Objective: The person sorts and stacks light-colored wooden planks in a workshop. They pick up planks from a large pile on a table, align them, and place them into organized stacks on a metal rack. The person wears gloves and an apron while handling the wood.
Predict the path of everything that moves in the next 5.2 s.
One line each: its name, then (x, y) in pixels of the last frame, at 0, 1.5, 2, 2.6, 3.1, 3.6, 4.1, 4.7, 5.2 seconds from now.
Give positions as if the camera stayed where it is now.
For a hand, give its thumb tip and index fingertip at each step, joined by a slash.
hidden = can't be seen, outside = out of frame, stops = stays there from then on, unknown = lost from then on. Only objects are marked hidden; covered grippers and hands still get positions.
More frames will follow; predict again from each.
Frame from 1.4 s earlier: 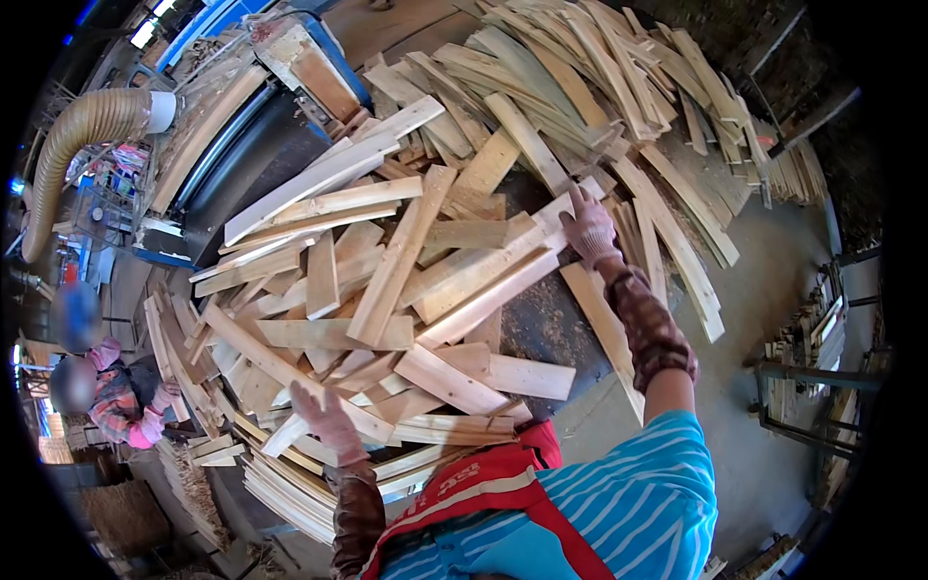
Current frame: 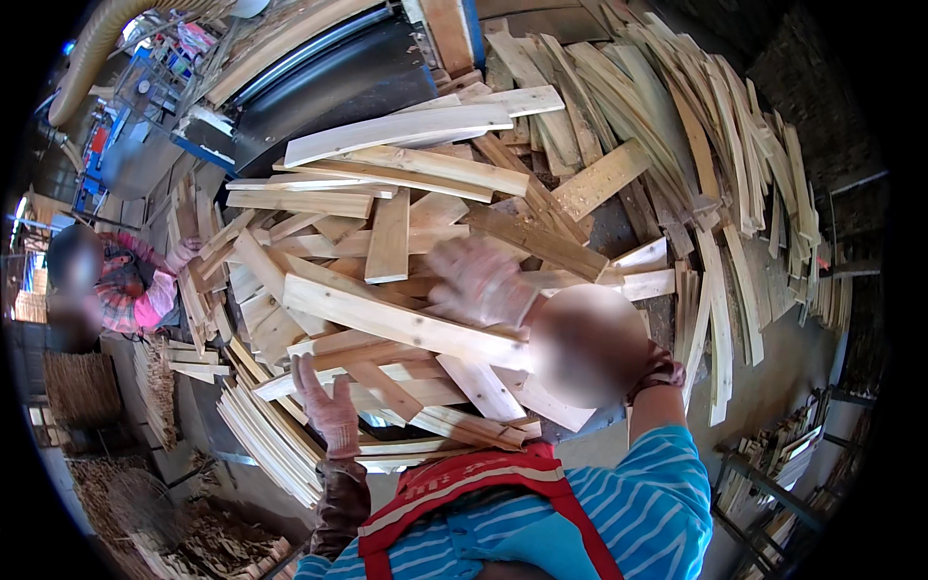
long golden knotty plank: (406, 322) (384, 321) (317, 309) (321, 307) (306, 265) (361, 285) (299, 301) (278, 266) (275, 271)
wide pale knotty plank: hidden (454, 312) (402, 284) (449, 319) stops
wide whitish board: (399, 133) (399, 133) (399, 133) (436, 173) (472, 246) stops
long pale narrow plank: hidden hidden hidden (374, 168) (374, 168) (374, 168) (346, 180) (331, 264) (354, 311)
left hand: (338, 378)/(304, 354) (395, 390)/(395, 355) (325, 354)/(336, 336) (297, 344)/(341, 333) (343, 346)/(352, 325) (379, 372)/(374, 353) (325, 356)/(334, 343) (328, 333)/(342, 314) (335, 360)/(341, 345)
right hand: (442, 297)/(438, 254) (474, 436)/(466, 384) (384, 316)/(373, 281) (415, 229)/(393, 193) (369, 412)/(375, 359) (717, 191)/(733, 173) (433, 190)/(436, 177) (337, 314)/(344, 298) (381, 200)/(388, 185)

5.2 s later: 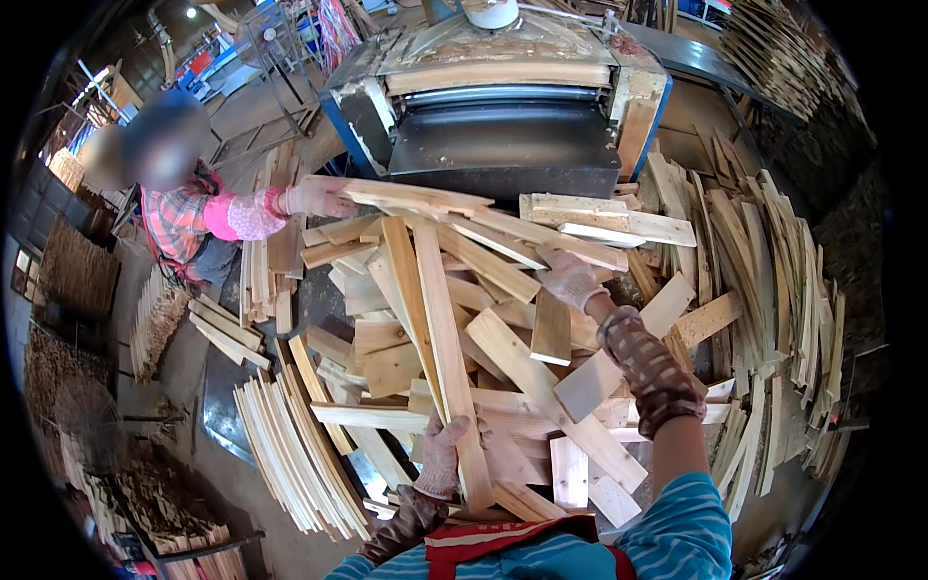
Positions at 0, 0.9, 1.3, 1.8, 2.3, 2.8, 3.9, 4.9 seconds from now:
long golden knotty plank: (410, 297) (396, 346) (355, 323) (364, 353) (370, 345) (355, 343) (261, 424) hidden
long pale narrow plank: (452, 362) (432, 369) (408, 364) (418, 353) (424, 332) (426, 304) (293, 426) hidden
narrow yellowish slat: (478, 261) (478, 261) (478, 261) (393, 211) (425, 225) (372, 328) hidden hidden
left hand: (466, 417)/(466, 402) (456, 458)/(453, 432) (453, 438)/(428, 411) (472, 434)/(449, 414) (488, 428)/(461, 407) (456, 447)/(419, 412) (274, 461)/(265, 442) (258, 391)/(255, 378)
right hand: (541, 273)/(547, 260) (567, 318)/(573, 301) (581, 269)/(595, 252) (424, 241)/(426, 238) (496, 263)/(500, 244) (471, 425)/(471, 384) (310, 466)/(316, 449) (451, 236)/(450, 197)

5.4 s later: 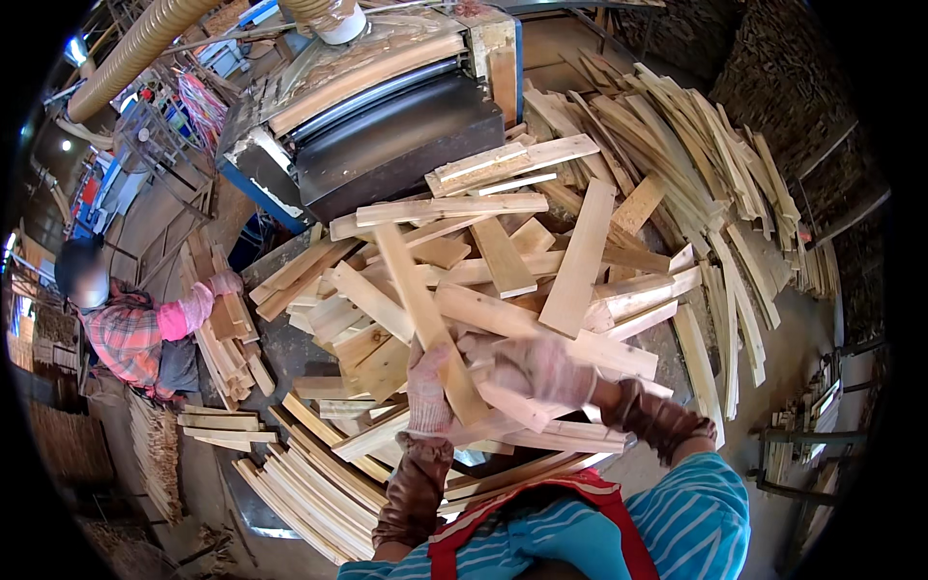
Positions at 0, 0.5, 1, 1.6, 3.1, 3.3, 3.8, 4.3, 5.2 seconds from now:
smooth pinkish plank: (431, 322) (421, 352) (406, 367) (399, 343) (372, 340) (368, 346) (372, 342) (369, 344) (358, 330)
long tan slat: (450, 207) (448, 211) (430, 209) (445, 285) (398, 310) (395, 309) (399, 309) (401, 326) (395, 310)
short rough-edged plank: hidden (480, 171) (480, 171) (480, 171) (480, 171) (475, 178) (473, 200) (450, 215) (389, 356)
left hand: (445, 346)/(442, 325) (440, 382)/(436, 359) (430, 396)/(425, 380) (449, 390)/(428, 367) (428, 368)/(409, 353) (429, 379)/(405, 358) (429, 371)/(410, 354) (420, 367)/(415, 359) (434, 388)/(420, 372)
right hand: (491, 380)/(476, 348) (448, 233)/(442, 226) (453, 215)/(440, 197) (426, 244)/(427, 246) (522, 180)/(524, 160) (506, 149)/(515, 140) (508, 223)/(524, 208) (484, 268)/(495, 257) (509, 179)/(516, 172)

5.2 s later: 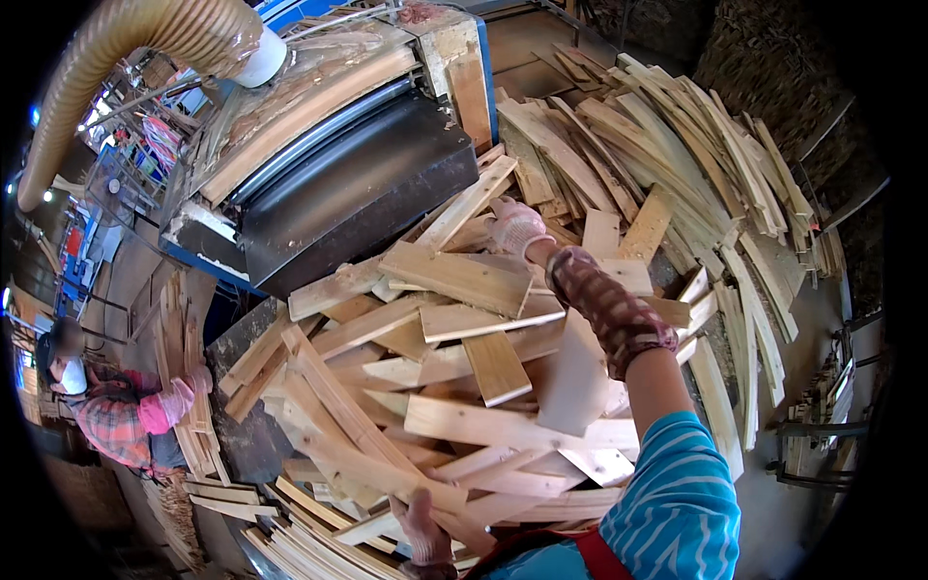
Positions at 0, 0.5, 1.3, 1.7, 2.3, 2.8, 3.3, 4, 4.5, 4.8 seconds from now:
smooth pinkish plank: (334, 428) (331, 434) (306, 444) (305, 446) (316, 533) outside outside (394, 561) hidden hidden
long tan slat: (362, 428) (362, 430) (346, 451) (347, 454) (351, 525) outside outside (421, 559) hidden hidden
short rough-edged plank: (370, 461) (378, 485) (365, 487) (362, 488) (370, 562) outside outside (422, 577) (452, 538) (452, 541)
long pinkish slat: (464, 207) (460, 229) (404, 336) (424, 328) (424, 328) (424, 328) (424, 328) hidden hidden hidden
long brownish knotty plank: hidden hidden hidden hidden hidden hidden (617, 345) (729, 271) (482, 502) (472, 531)
left hand: (423, 492)/(407, 470) (430, 505)/(417, 483) (405, 506)/(387, 487) (401, 505)/(384, 486) outside/(416, 555) outside outside outside/(441, 564) (473, 545)/(458, 524) (493, 556)/(472, 530)
right hand: (486, 220)/(493, 208) (430, 239)/(447, 237) (461, 366)/(474, 333) (465, 366)/(460, 333) outside/(443, 555) (525, 553)/(518, 527) (604, 341)/(598, 331) (785, 289)/(779, 270) (521, 530)/(503, 507) (500, 538)/(492, 520)

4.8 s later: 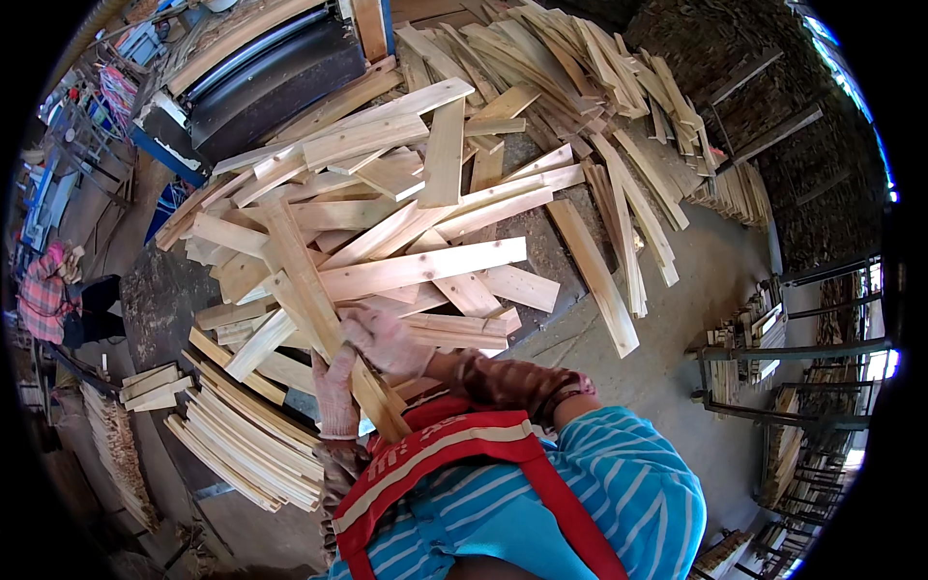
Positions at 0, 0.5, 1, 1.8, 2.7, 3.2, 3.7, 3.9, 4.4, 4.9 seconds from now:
long brownish knotty plank: (326, 319) (290, 333) (295, 322) (295, 306) (249, 386) (223, 504) hidden hidden hidden hidden
long cream plank: (500, 191) (509, 185) (569, 110) (427, 176) (207, 362) (213, 495) (200, 454) (198, 454) stops
left hand: (343, 347)/(332, 331) (321, 375)/(303, 360) (324, 359)/(311, 346) (327, 344)/(289, 332) (282, 394)/(253, 377) (256, 512)/(238, 523) (228, 478)/(230, 481) (224, 435)/(218, 443) (221, 426)/(215, 436) (196, 459)/(191, 464)
right hand: (350, 326)/(345, 312) (493, 211)/(488, 188) (615, 81)/(608, 66) (478, 224)/(466, 228) (346, 374)/(334, 343) (364, 357)/(346, 330) (330, 370)/(318, 368) (367, 414)/(351, 386) (343, 411)/(366, 382) (334, 319)/(340, 303)

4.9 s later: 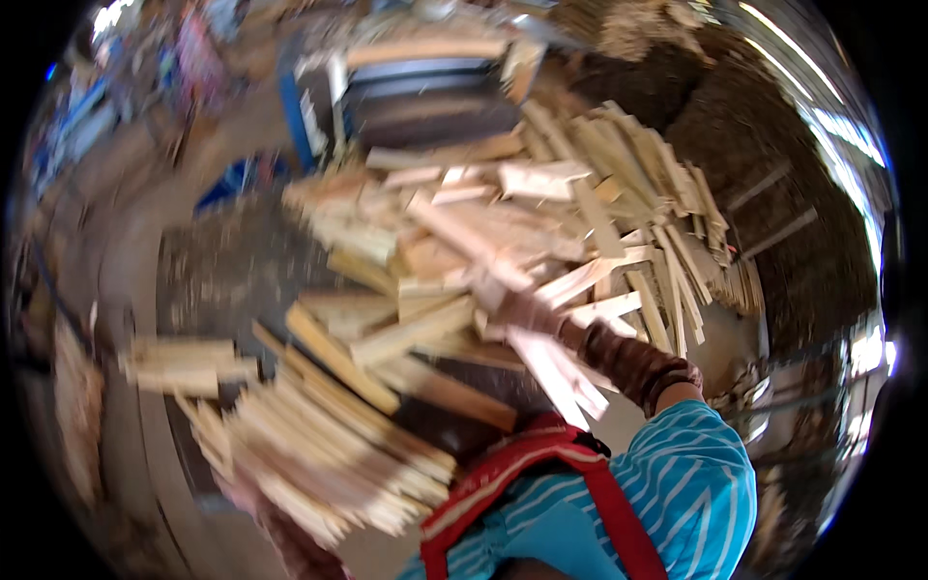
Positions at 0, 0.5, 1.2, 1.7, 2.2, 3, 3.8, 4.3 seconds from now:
long cream plank: (225, 457) (244, 476) stops
long whitish plank: (435, 326) (527, 209) (511, 198) stops
short tan slat: hidden (442, 313) (442, 313) (479, 330) (375, 332) (192, 373) stops
golden narrow plank: (341, 357) (341, 357) (341, 357) (341, 357) (341, 357) (322, 349) (320, 347) (317, 375)
long beige plank: hidden hidden hidden hidden (416, 366) (416, 366) (437, 343) (458, 383)
left hand: (231, 462)/(216, 466) (417, 374)/(415, 372) (407, 353)/(402, 350) (453, 329)/(455, 334) (388, 357)/(393, 358) (384, 380)/(359, 366) (364, 380)/(334, 361) (358, 401)/(344, 393)
right hand: (491, 327)/(492, 314) (466, 190)/(452, 150) (499, 376)/(498, 373) (498, 348)/(492, 349) (500, 334)/(491, 331) (489, 375)/(477, 352) (505, 373)/(481, 352) (533, 412)/(506, 396)

